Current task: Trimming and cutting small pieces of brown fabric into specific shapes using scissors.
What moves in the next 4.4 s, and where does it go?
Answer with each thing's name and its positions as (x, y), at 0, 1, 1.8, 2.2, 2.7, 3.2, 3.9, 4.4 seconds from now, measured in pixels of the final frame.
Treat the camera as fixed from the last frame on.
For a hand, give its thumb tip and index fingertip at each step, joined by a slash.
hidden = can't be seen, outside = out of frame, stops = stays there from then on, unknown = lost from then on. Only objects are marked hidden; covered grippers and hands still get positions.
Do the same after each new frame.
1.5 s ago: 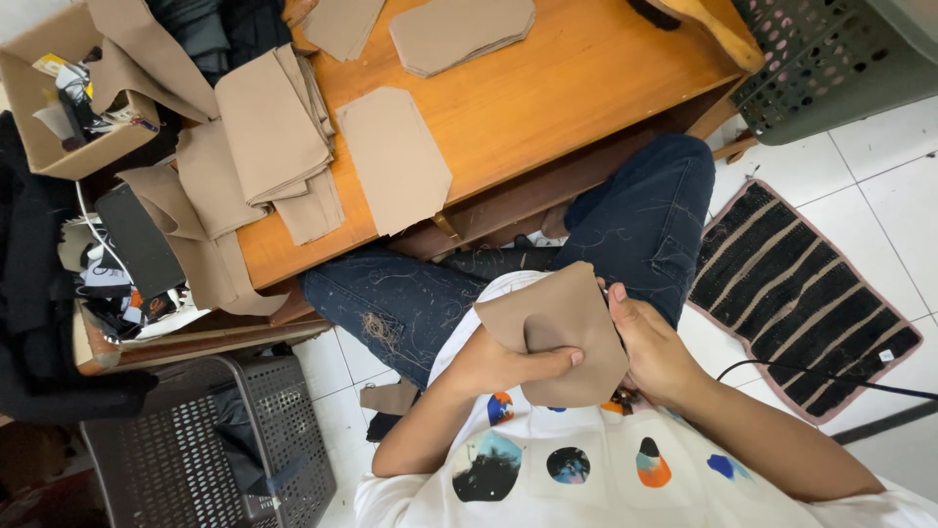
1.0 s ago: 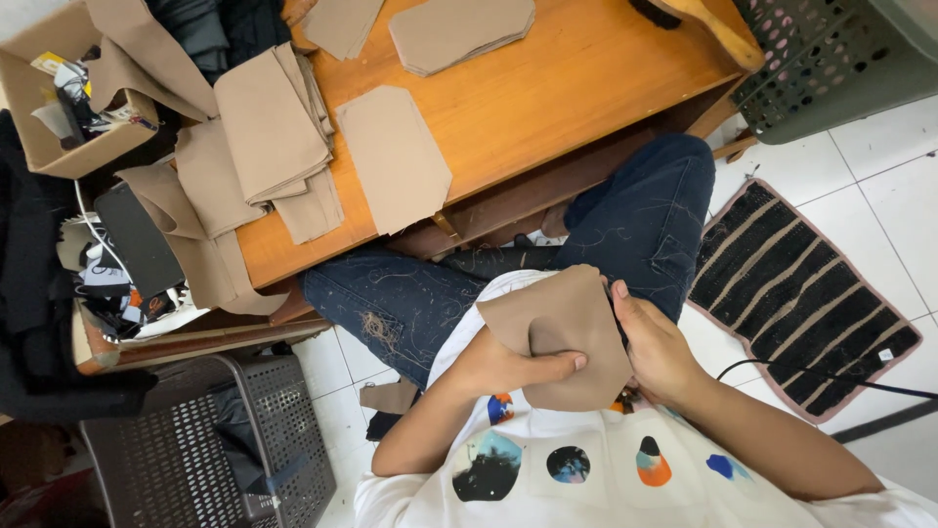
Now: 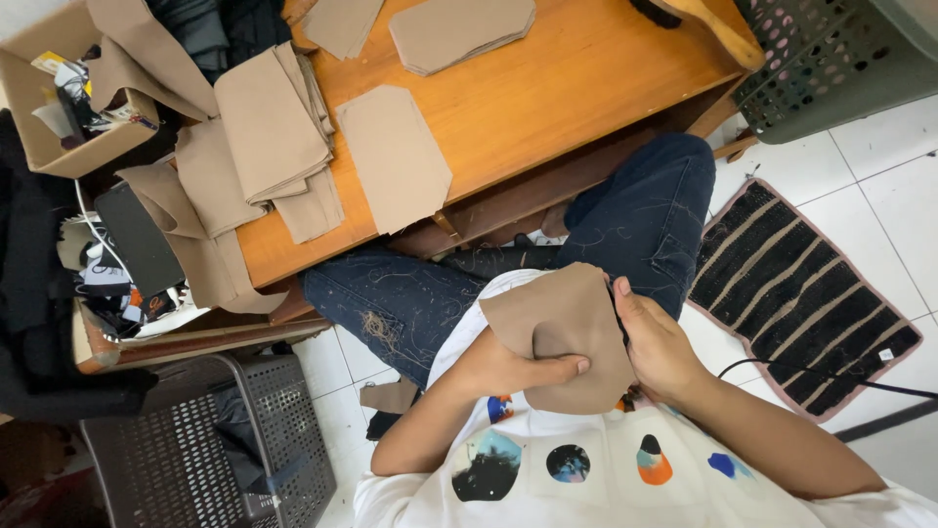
brown fabric piece with clipped corners: (566, 337) (570, 338) (532, 325) (528, 321) (532, 348) (540, 343) stops
small black scissors: (619, 320) (621, 320) (633, 318) (616, 330) (607, 326) (612, 344) (612, 340) hidden
left hand: (596, 361)/(597, 306) (596, 363)/(595, 307) (465, 424)/(486, 225) (515, 320)/(505, 270) (510, 344)/(482, 252) (525, 332)/(486, 245) (527, 326)/(495, 243) (529, 326)/(507, 245)
right hand: (630, 275)/(599, 330) (631, 277)/(597, 331) (590, 329)/(590, 321) (597, 307)/(569, 310) (614, 304)/(557, 297) (607, 315)/(558, 328) (607, 298)/(556, 338) (613, 297)/(562, 344)

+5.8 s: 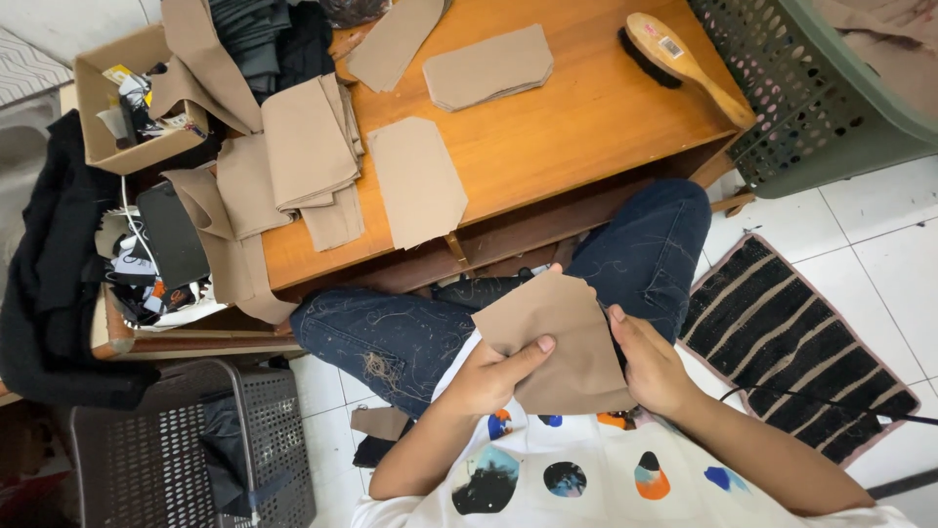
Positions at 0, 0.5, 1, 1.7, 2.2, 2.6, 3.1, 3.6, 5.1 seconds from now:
left hand: (552, 330)/(564, 276) (552, 329)/(567, 277) (557, 329)/(571, 277) (560, 329)/(575, 279) (544, 330)/(538, 284) (555, 334)/(556, 298) (560, 333)/(565, 302) (565, 329)/(573, 298) (565, 334)/(577, 284)
right hand: (615, 319)/(577, 327) (616, 299)/(582, 351) (617, 298)/(583, 351) (620, 298)/(582, 341) (628, 296)/(613, 347) (623, 299)/(605, 348) (623, 298)/(594, 346) (631, 298)/(598, 348) (627, 292)/(596, 339)

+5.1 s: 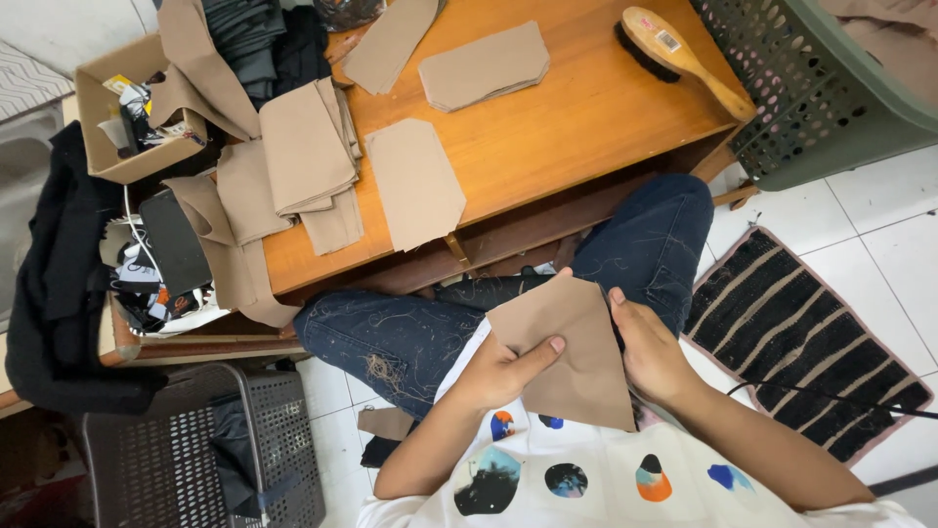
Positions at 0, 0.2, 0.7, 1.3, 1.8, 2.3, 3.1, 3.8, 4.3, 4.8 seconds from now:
brown fabric piece with clipped corners: (566, 351) (566, 351) (566, 350) (551, 337) (548, 328) (544, 325) stops
small black scissors: (617, 331) (617, 332) (617, 334) (624, 319) (641, 304) (661, 277) (615, 327) (611, 326) stops
left hand: (561, 335)/(572, 284) (560, 331)/(572, 282) (563, 330)/(575, 283) (528, 324)/(531, 288) (522, 301)/(546, 264) (517, 310)/(534, 285) (513, 302)/(533, 277) (513, 307)/(530, 284) stops
right hand: (624, 290)/(594, 338) (625, 291)/(592, 342) (624, 287)/(588, 344) (633, 276)/(605, 332) (602, 312)/(601, 292) (626, 277)/(616, 280) (604, 293)/(595, 335) (604, 293)/(587, 333) stops

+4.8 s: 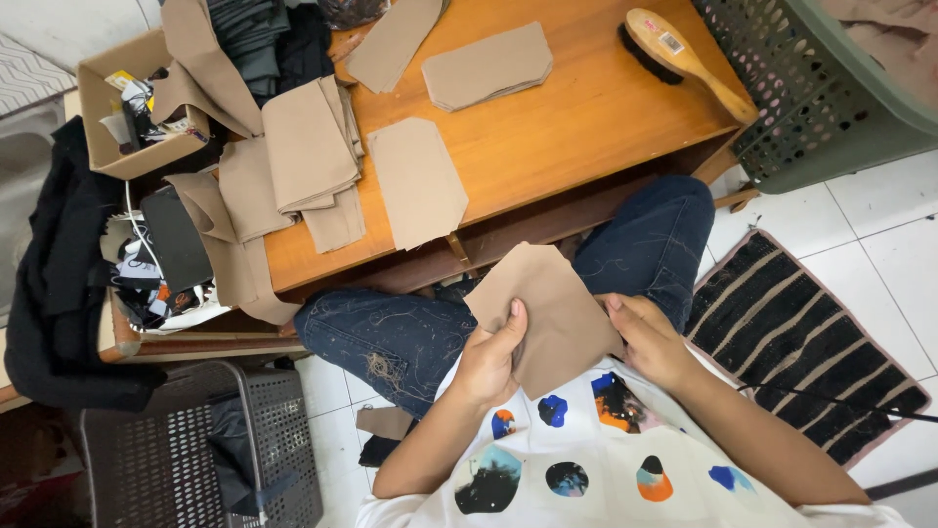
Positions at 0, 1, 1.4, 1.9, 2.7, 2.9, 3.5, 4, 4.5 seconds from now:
brown fabric piece with clipped corners: (544, 320) (498, 291) (516, 306) (509, 305) (489, 291) (482, 280) (466, 290) stops
small black scissors: (611, 320) (566, 334) (582, 266) (588, 279) (612, 288) (623, 282) (601, 280) stops
left hand: (517, 304)/(532, 285) (446, 300)/(488, 245) (506, 339)/(449, 225) (462, 256)/(475, 255) (449, 262)/(499, 252) (430, 261)/(487, 243) (494, 300)/(473, 265) stops
right hand: (607, 291)/(584, 332) (516, 360)/(562, 338) (549, 293)/(571, 286) (547, 316)/(584, 298) (553, 312)/(603, 307) (567, 292)/(607, 298) (545, 301)/(591, 302) stops

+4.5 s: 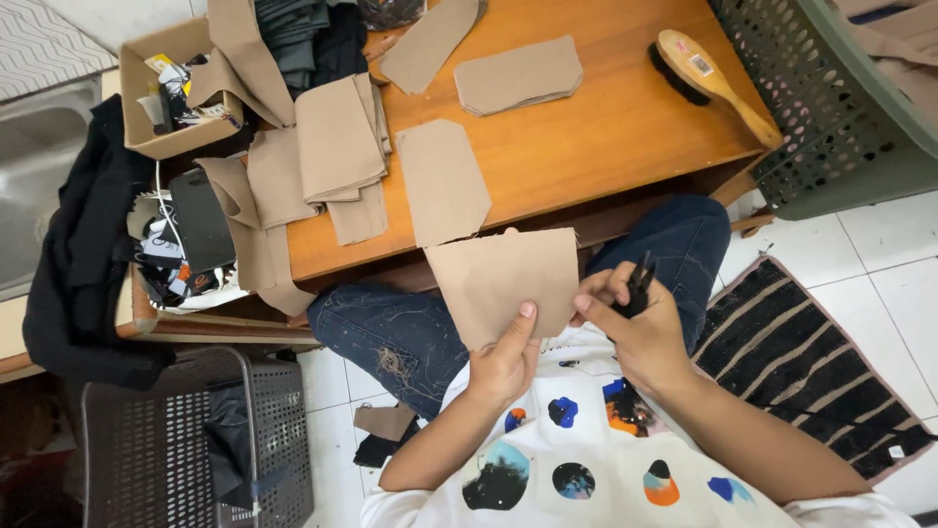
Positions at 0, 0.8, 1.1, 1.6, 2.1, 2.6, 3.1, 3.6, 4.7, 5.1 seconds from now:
brown fabric piece with clipped corners: (506, 285) (544, 314) (551, 349) (542, 361) (520, 347) (513, 361) (514, 360) (515, 356) stops
small black scissors: (638, 287) (683, 290) (650, 330) (626, 340) (611, 367) (582, 372) stops
left hand: (526, 304)/(509, 265) (368, 282)/(482, 265) (538, 382)/(555, 337) (568, 374)/(555, 350) (542, 348)/(540, 328) (531, 348)/(533, 324) (529, 338)/(531, 314) (530, 339)/(530, 313) (535, 343)/(537, 316) (538, 340)/(537, 333)
right hand: (580, 298)/(624, 307) (621, 309)/(672, 311) (598, 356)/(645, 350) (583, 363)/(622, 353) (601, 334)/(592, 369) (579, 343)/(573, 386) (577, 341)/(575, 383) (577, 339)/(574, 383) (579, 340)/(581, 388) (579, 334)/(581, 382)

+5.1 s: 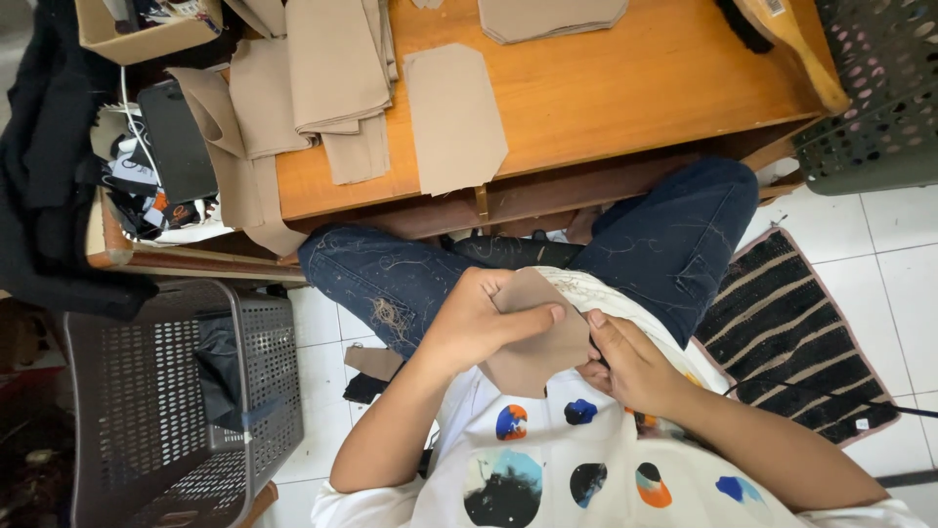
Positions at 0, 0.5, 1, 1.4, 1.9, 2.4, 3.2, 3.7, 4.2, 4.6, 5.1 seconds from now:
brown fabric piece with clipped corners: (536, 333) (536, 338) (536, 339) (536, 341) (537, 340) (539, 341) (540, 343) (546, 350) (546, 350) (553, 354) (553, 356)
left hand: (557, 318)/(555, 310) (561, 312)/(561, 309) (560, 313)/(560, 309) (560, 313)/(561, 310) (560, 317)/(562, 314) (564, 314)/(568, 308) (567, 315)/(571, 309) (577, 329)/(578, 323) (581, 331)/(579, 325) (569, 311)/(575, 313) (569, 307)/(568, 318)

